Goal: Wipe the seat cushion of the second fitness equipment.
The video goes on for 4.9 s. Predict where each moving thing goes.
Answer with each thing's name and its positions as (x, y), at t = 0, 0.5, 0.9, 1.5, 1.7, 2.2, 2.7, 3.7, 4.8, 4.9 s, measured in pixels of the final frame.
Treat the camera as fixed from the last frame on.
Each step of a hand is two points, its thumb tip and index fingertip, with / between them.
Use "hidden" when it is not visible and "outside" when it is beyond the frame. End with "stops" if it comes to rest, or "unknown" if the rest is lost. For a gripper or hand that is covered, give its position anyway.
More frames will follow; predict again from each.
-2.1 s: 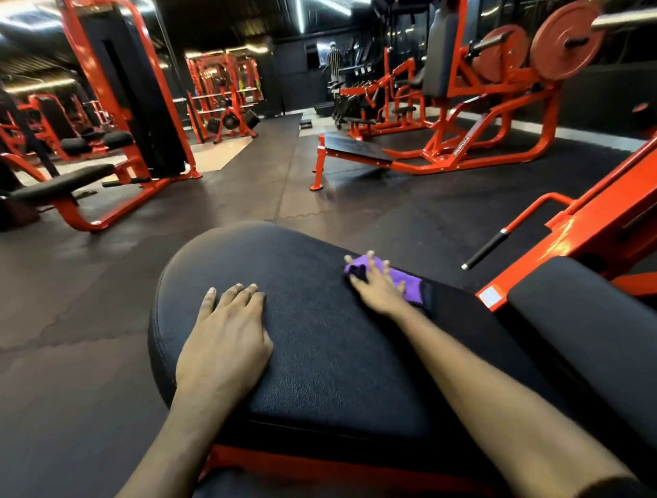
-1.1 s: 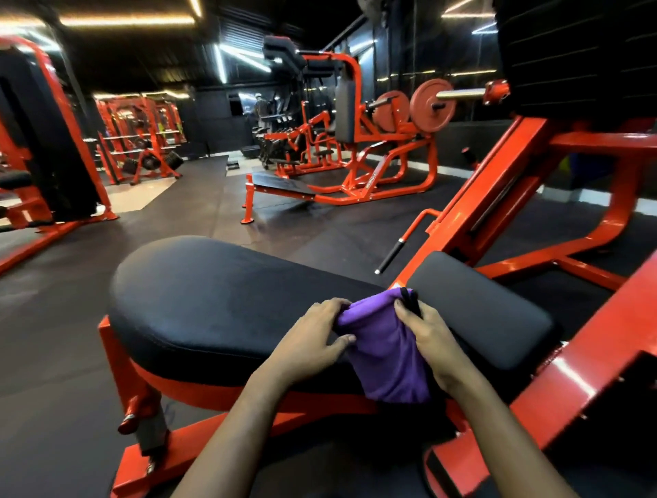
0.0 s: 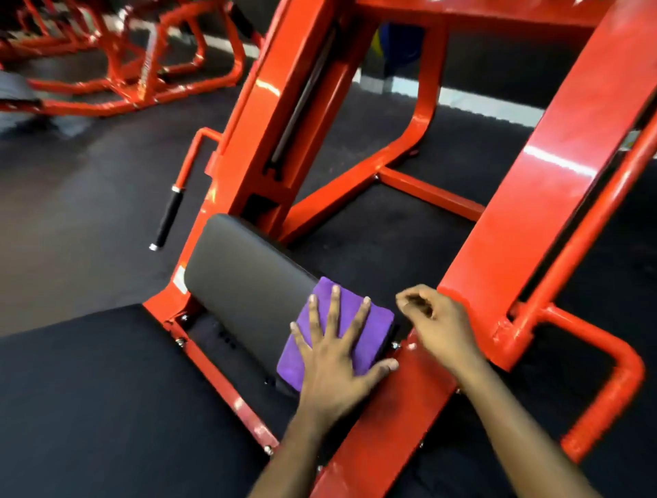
purple cleaning cloth: (335, 334) (337, 355) (311, 306) (329, 344) (298, 318) (310, 379) (306, 370) (274, 311) (234, 275) (233, 271)
left hand: (389, 351)/(362, 297) (379, 347)/(361, 309) (339, 268)/(324, 257) (357, 310)/(333, 285) (317, 283)/(293, 263) (318, 340)/(285, 325) (337, 342)/(310, 313) (295, 275)/(267, 259) (258, 246)/(231, 231) (255, 242)/(229, 229)
right hand: (402, 309)/(395, 305) (406, 321)/(408, 315) (408, 318)/(416, 311) (411, 317)/(421, 313) (410, 317)/(419, 314) (411, 318)/(420, 315) (410, 318)/(419, 315) (316, 256)/(320, 271) (280, 236)/(286, 251) (283, 237)/(288, 252)

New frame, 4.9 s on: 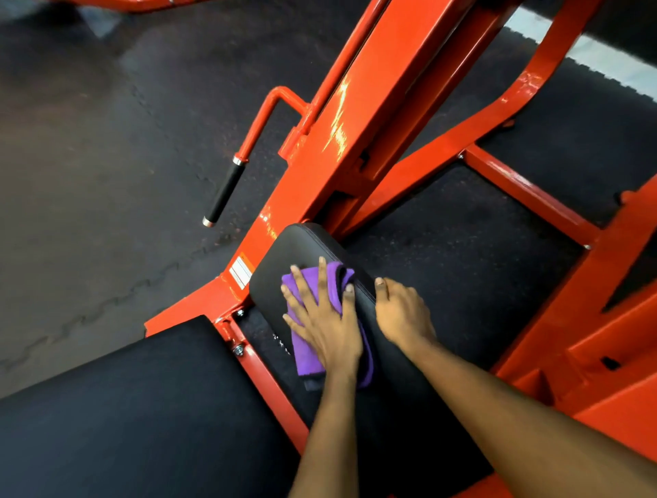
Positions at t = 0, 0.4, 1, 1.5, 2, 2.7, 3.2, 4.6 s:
purple cleaning cloth: (322, 320) (295, 268) (281, 287) (277, 299) (329, 379) (380, 425) (384, 475) (448, 413)
left hand: (351, 286)/(319, 262) (323, 237)/(292, 224) (270, 246)/(249, 252) (265, 258)/(245, 262) (347, 356)/(309, 339) (418, 404)/(389, 365) (400, 449)/(363, 441) (525, 442)/(519, 407)
right hand: (380, 278)/(378, 287) (384, 279)/(384, 291) (384, 280)/(385, 296) (384, 280)/(383, 297) (384, 279)/(385, 292) (461, 361)/(451, 366) (542, 450)/(529, 414) (556, 445)/(585, 415)

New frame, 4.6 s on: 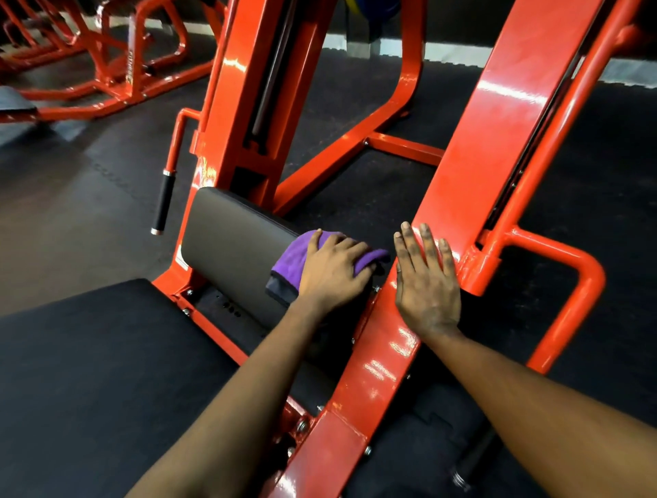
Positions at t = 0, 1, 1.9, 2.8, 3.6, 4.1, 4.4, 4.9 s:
purple cleaning cloth: (313, 262) (275, 245) (242, 215) (203, 201) (188, 252) (196, 262) (202, 269) (210, 279)
left hand: (372, 263)/(367, 245) (312, 230)/(309, 227) (278, 202)/(275, 206) (212, 181)/(217, 179) (179, 229)/(180, 226) unknown
right hand: (405, 266)/(407, 229) (388, 254)/(390, 238) (315, 223)/(323, 236) (252, 192)/(262, 212) stops

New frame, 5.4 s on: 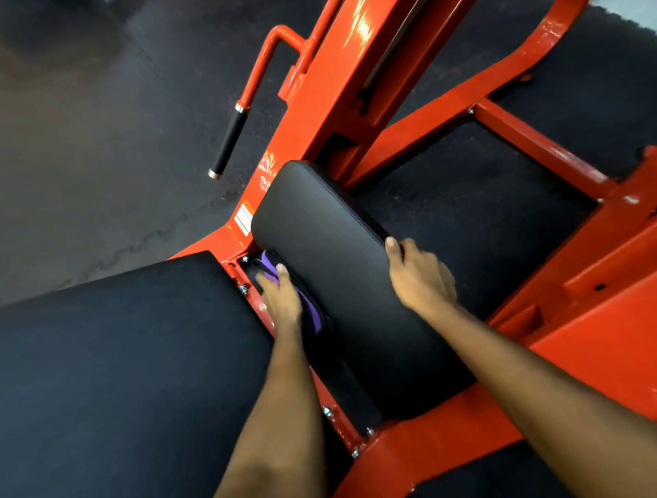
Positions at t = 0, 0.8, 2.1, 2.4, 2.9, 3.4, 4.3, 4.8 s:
purple cleaning cloth: (296, 296) (388, 406) (404, 424) (417, 406) (481, 328) (425, 315) (364, 412) (325, 337)
left hand: (280, 268)/(265, 271) (374, 388)/(357, 387) (413, 453)/(438, 429) (415, 434)/(452, 409) (488, 376)/(507, 333) (473, 321)/(466, 298) (368, 404)/(352, 385) (304, 315)/(290, 317)
right hand: (393, 240)/(401, 253) (538, 388)/(543, 342) (521, 384)/(551, 342) (528, 385)/(546, 339) (555, 398)/(561, 342) (536, 382)/(554, 341) (530, 385)/(551, 340) (465, 308)/(470, 293)

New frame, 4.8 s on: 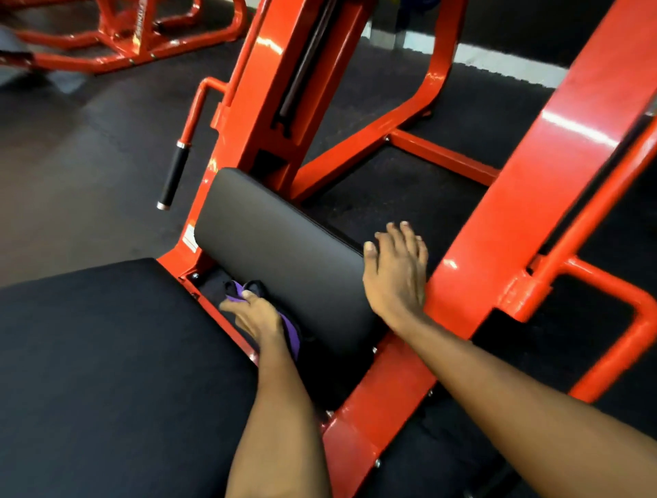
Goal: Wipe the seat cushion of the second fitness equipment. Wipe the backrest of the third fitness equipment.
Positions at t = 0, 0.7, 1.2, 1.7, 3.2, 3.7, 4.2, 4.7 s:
purple cleaning cloth: (269, 316) (233, 286) (198, 197) (253, 219) hidden hidden hidden hidden
left hand: (244, 294)/(233, 304) (206, 259)/(200, 270) (216, 173)/(214, 175) (266, 213)/(267, 211) unknown
right hand: (371, 245)/(380, 241) (281, 188)/(296, 209) (283, 184)/(296, 195) (321, 193)/(316, 193) unknown

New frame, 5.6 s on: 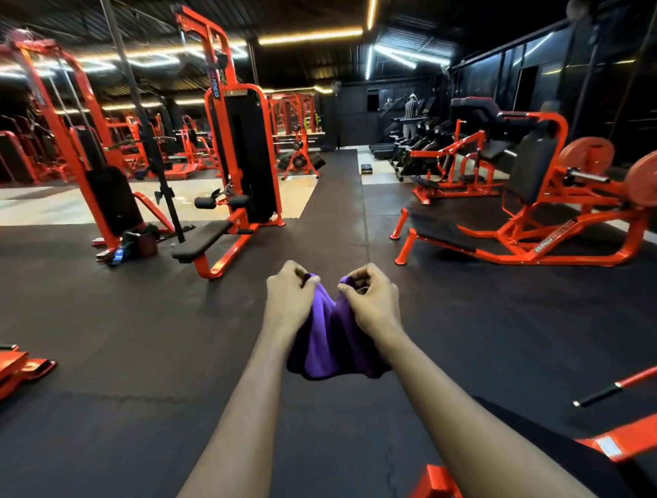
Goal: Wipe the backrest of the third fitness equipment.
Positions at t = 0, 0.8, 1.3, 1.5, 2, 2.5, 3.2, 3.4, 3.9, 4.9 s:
purple cleaning cloth: (333, 334) (350, 229) (396, 195) (412, 187) (452, 170) (481, 163) (522, 169) (527, 172) (525, 197) (493, 175)
left hand: (312, 275)/(308, 279) (332, 215)/(334, 213) (387, 178)/(388, 177) (404, 169)/(405, 167) (446, 157)/(447, 154) (476, 150)/(477, 149) (523, 161)/(525, 162) (529, 162)/(531, 164) (527, 187)/(527, 188) (493, 162)/(493, 163)
right hand: (344, 287)/(349, 284) (369, 215)/(364, 207) (414, 190)/(410, 186) (430, 178)/(427, 177) (468, 164)/(465, 161) (496, 157)/(494, 155) (534, 166)/(533, 165) (539, 169)/(538, 167) (535, 194)/(533, 194) (496, 169)/(500, 170)

